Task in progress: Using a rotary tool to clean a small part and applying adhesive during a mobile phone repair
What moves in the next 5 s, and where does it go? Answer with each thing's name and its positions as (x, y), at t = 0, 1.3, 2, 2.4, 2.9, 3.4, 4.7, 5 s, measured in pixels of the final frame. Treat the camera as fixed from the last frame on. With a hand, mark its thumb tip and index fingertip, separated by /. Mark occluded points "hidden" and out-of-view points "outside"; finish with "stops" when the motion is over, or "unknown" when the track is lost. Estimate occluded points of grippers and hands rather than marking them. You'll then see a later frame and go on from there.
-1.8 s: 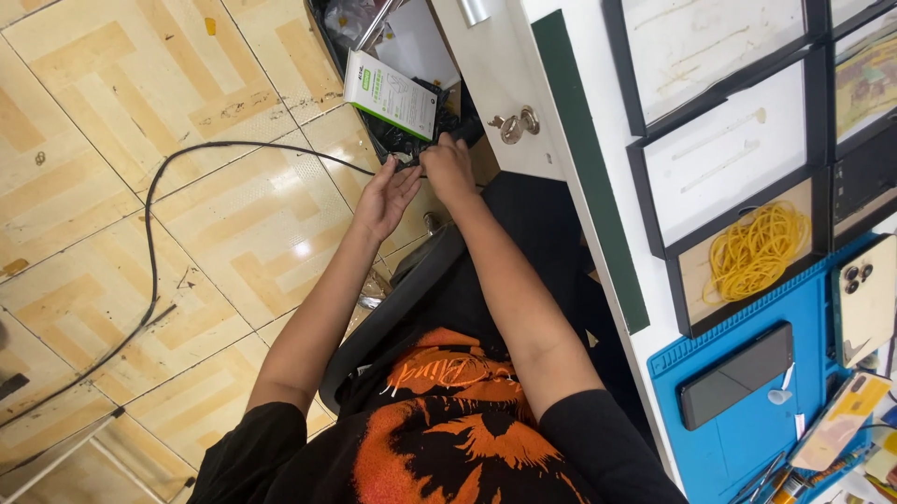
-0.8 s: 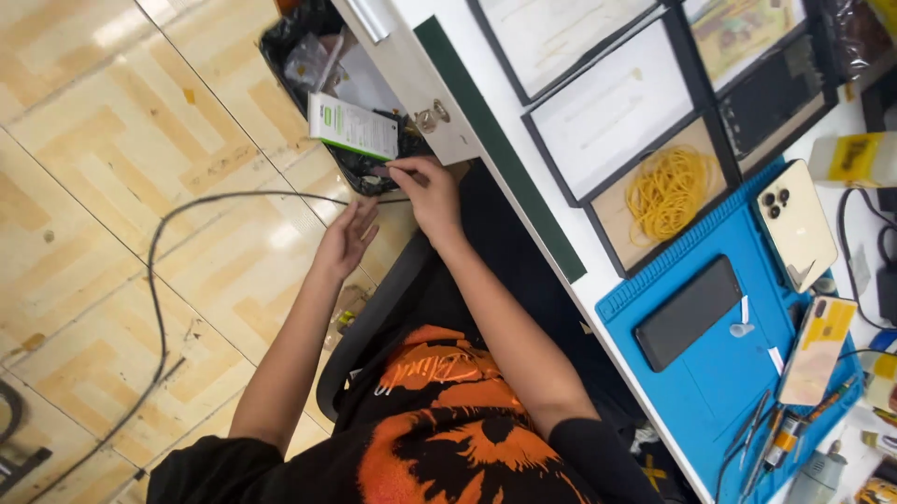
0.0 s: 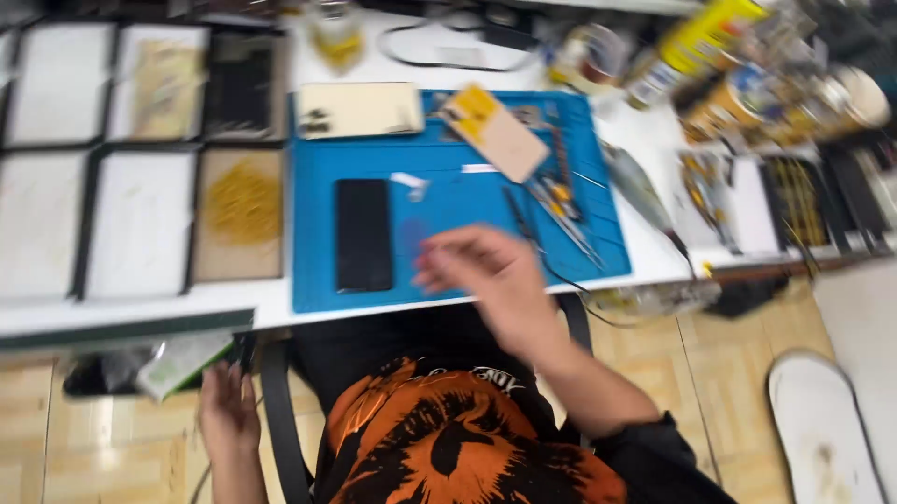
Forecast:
small purple translucent plastic film: (413, 241) (620, 176) stops
grey corded rotary tool: (639, 190) (715, 226) (696, 230) stops
tiny metal phone part: hidden hidden (587, 233) (581, 240) (573, 238) (588, 267) (593, 274) (580, 282)
left hand: (208, 373)/(218, 362) (416, 285)/(419, 301) (580, 229)/(583, 233) (573, 242)/(575, 237) (568, 246)/(565, 236) (588, 276)/(576, 253) (596, 298)/(582, 256) (585, 296)/(578, 258)
right hand: (438, 256)/(426, 245) (695, 225)/(734, 203) (612, 242)/(606, 229) (596, 241)/(590, 232) (583, 236)/(578, 234) (595, 270)/(591, 263) (600, 267)/(584, 274) (583, 287)/(577, 280)

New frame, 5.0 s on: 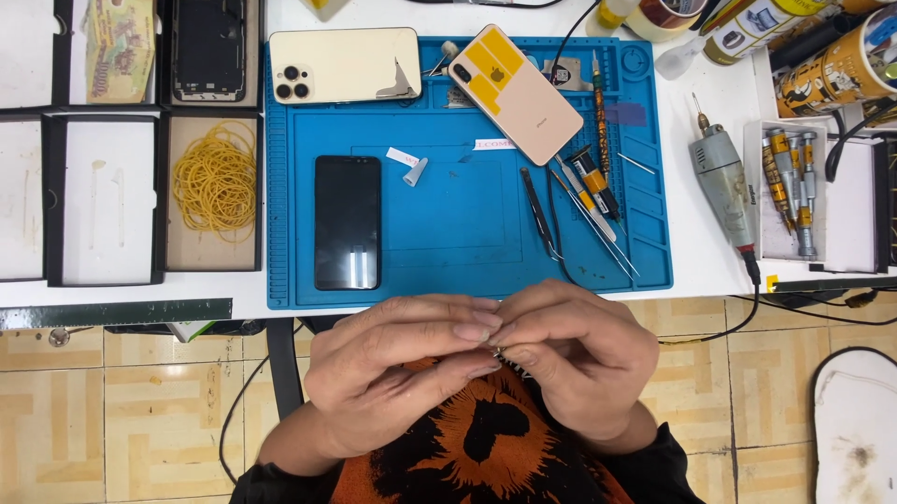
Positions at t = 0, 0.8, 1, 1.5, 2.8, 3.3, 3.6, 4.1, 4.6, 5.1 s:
tiny metal phone part: (496, 350) (487, 350) (486, 349) (483, 339) (482, 293) (480, 287) (466, 279) (490, 273) (497, 280) (491, 276)
left hand: (499, 373)/(476, 333) (486, 354)/(473, 341) (487, 353)/(472, 338) (486, 342)/(466, 331) (479, 299)/(469, 289) (476, 291)/(469, 283) (469, 283)/(459, 278) (488, 281)/(483, 273) (497, 289)/(489, 279) (489, 286)/(484, 276)
right hand: (506, 349)/(502, 333) (497, 353)/(498, 335) (495, 351)/(495, 332) (492, 339)/(490, 323) (489, 299)/(486, 281) (501, 290)/(490, 274) (575, 261)/(546, 284) (523, 275)/(513, 253) (535, 276)/(531, 265) (503, 284)/(544, 244)

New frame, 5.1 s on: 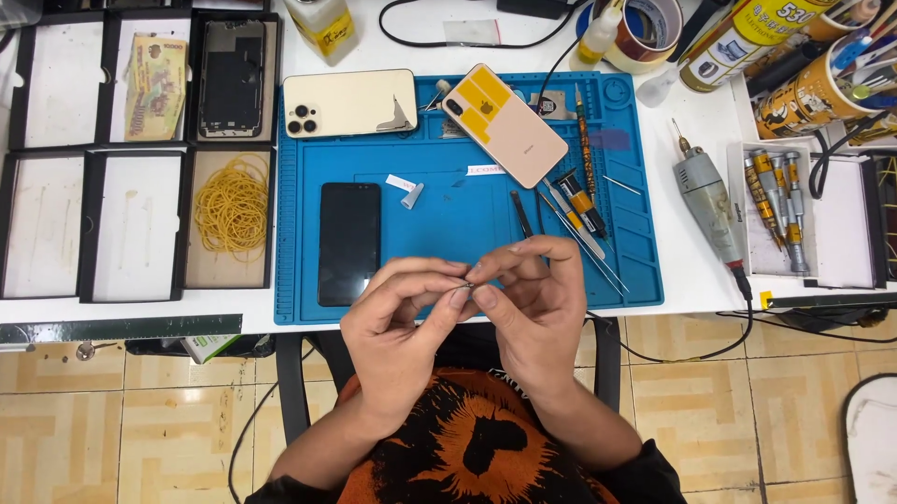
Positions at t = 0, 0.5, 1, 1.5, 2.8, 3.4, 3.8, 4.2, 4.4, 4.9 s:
tiny metal phone part: (467, 284) (467, 306) (467, 308) (467, 308) (474, 290) (485, 278) (490, 271) (477, 264) (468, 275) (468, 286)
left hand: (465, 293)/(460, 284) (465, 309)/(454, 288) (467, 312)/(460, 294) (465, 305)/(464, 290) (476, 305)/(468, 287) (484, 290)/(477, 273) (488, 282)/(485, 270) (475, 278)/(472, 265) (469, 285)/(465, 276) (468, 292)/(463, 282)
right hand: (478, 292)/(515, 255) (484, 288)/(523, 248) (476, 303)/(504, 248) (475, 298)/(500, 275) (484, 291)/(528, 265) (489, 279)/(530, 260) (496, 280)/(534, 255) (491, 276)/(514, 245) (489, 286)/(511, 259) (484, 303)/(481, 280)

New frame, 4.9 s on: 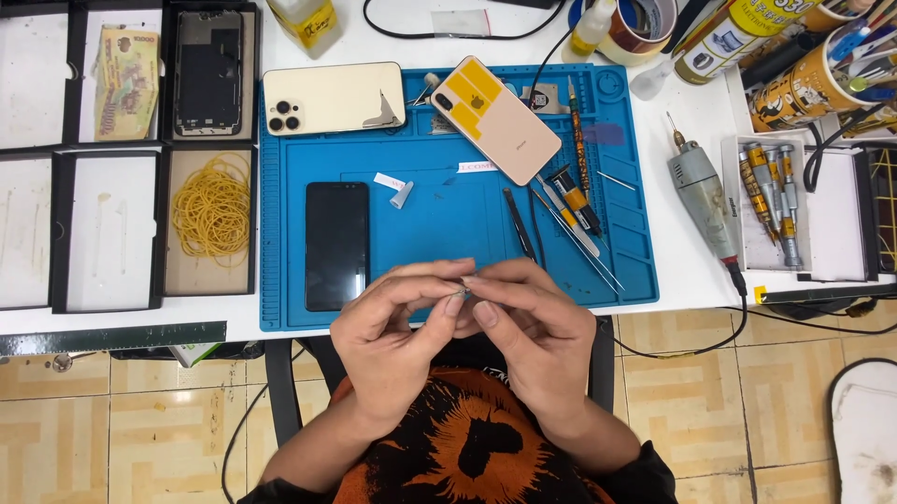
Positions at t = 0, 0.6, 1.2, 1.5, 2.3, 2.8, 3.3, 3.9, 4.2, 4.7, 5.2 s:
grey corded rotary tool: (702, 199) (702, 199) (753, 267) (554, 344) (524, 322) (520, 313) (551, 329) (588, 410) (565, 403) stops
tiny metal phone part: (462, 291) (455, 274) (449, 272) (443, 280) (533, 342) (520, 323) (505, 299) (473, 299) (483, 303) stops
left hand: (462, 298)/(458, 288) (456, 278)/(457, 273) (449, 282)/(454, 274) (438, 289)/(448, 281) (540, 348)/(538, 333) (514, 287)/(523, 290) (506, 307)/(510, 299) (471, 302)/(469, 309) (480, 307)/(479, 314) stops
right hand: (479, 309)/(476, 284) (668, 197)/(712, 169) (699, 271)/(750, 202) (560, 383)/(543, 298) (549, 341)/(546, 264) (467, 379)/(480, 357) (542, 350)/(565, 270) (568, 400)/(608, 397) (527, 408)/(584, 383) (520, 400)/(579, 378) (521, 400)/(580, 375)

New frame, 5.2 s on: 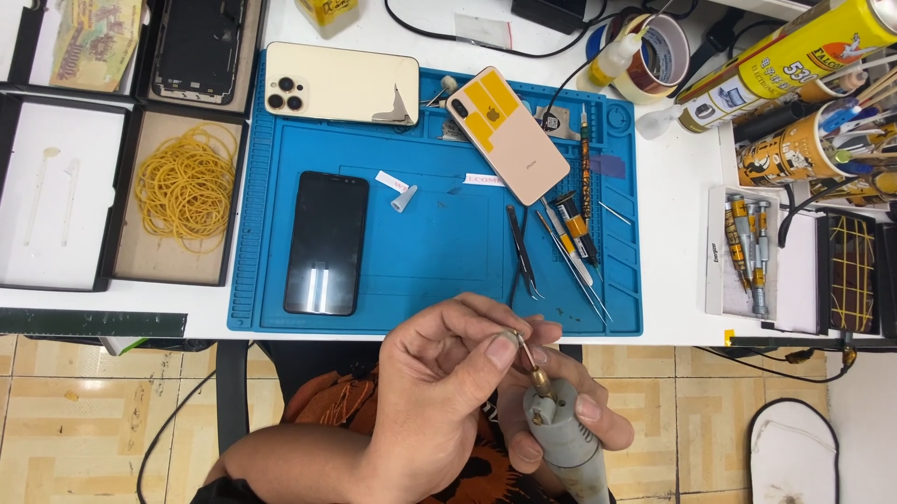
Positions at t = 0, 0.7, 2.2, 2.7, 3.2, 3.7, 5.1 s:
grey corded rotary tool: (563, 440) (568, 440) (575, 441) (585, 439) (607, 447) (599, 465) (597, 398)
tiny metal phone part: (514, 333) (518, 335) (522, 338) (525, 343) (533, 352) (537, 378) (512, 311)
left hand: (509, 338)/(512, 344) (514, 340)/(512, 344) (519, 342)/(521, 347) (521, 345)/(524, 351) (530, 359)/(532, 360) (535, 378)/(535, 377) (509, 325)/(501, 313)
right hand: (519, 433)/(584, 412) (525, 439)/(587, 412) (528, 448)/(588, 412) (544, 456)/(599, 411) (571, 477)/(611, 421) (544, 488)/(605, 439) (529, 377)/(595, 351)

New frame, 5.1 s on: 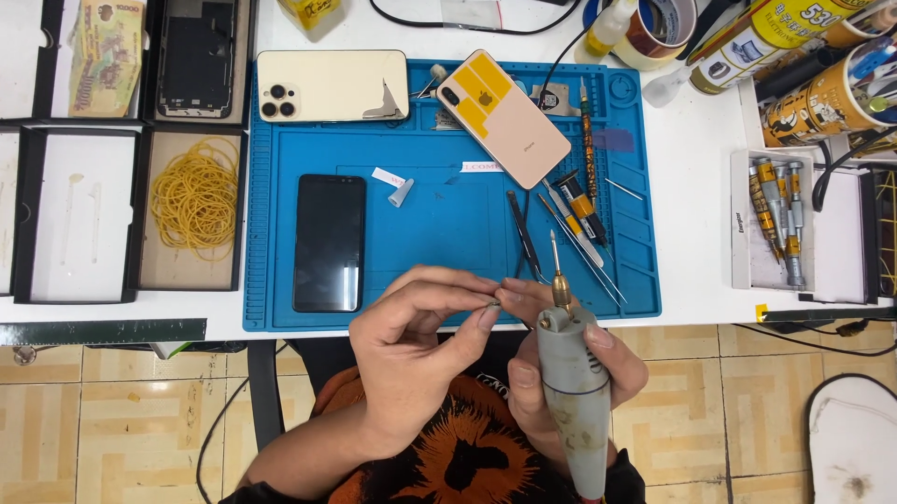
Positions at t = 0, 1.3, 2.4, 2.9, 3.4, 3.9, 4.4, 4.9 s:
grey corded rotary tool: (575, 388) (752, 219) (699, 206) stops
tiny metal phone part: (496, 301) (481, 321) (484, 408) (478, 360) (481, 362) (495, 391) (494, 399) (495, 403)
left hand: (494, 315)/(484, 303) (481, 330)/(475, 326) (475, 420)/(473, 402) (466, 376)/(467, 349) (465, 373)/(464, 346) (491, 408)/(476, 367) (488, 415)/(480, 383) (487, 415)/(484, 383)
right hand: (515, 367)/(580, 338) (791, 244)/(740, 199) (536, 390)/(509, 362) (489, 373)/(482, 349) (490, 359)/(489, 348) (506, 389)/(510, 377) (502, 399)/(511, 386) (505, 404)/(508, 388)

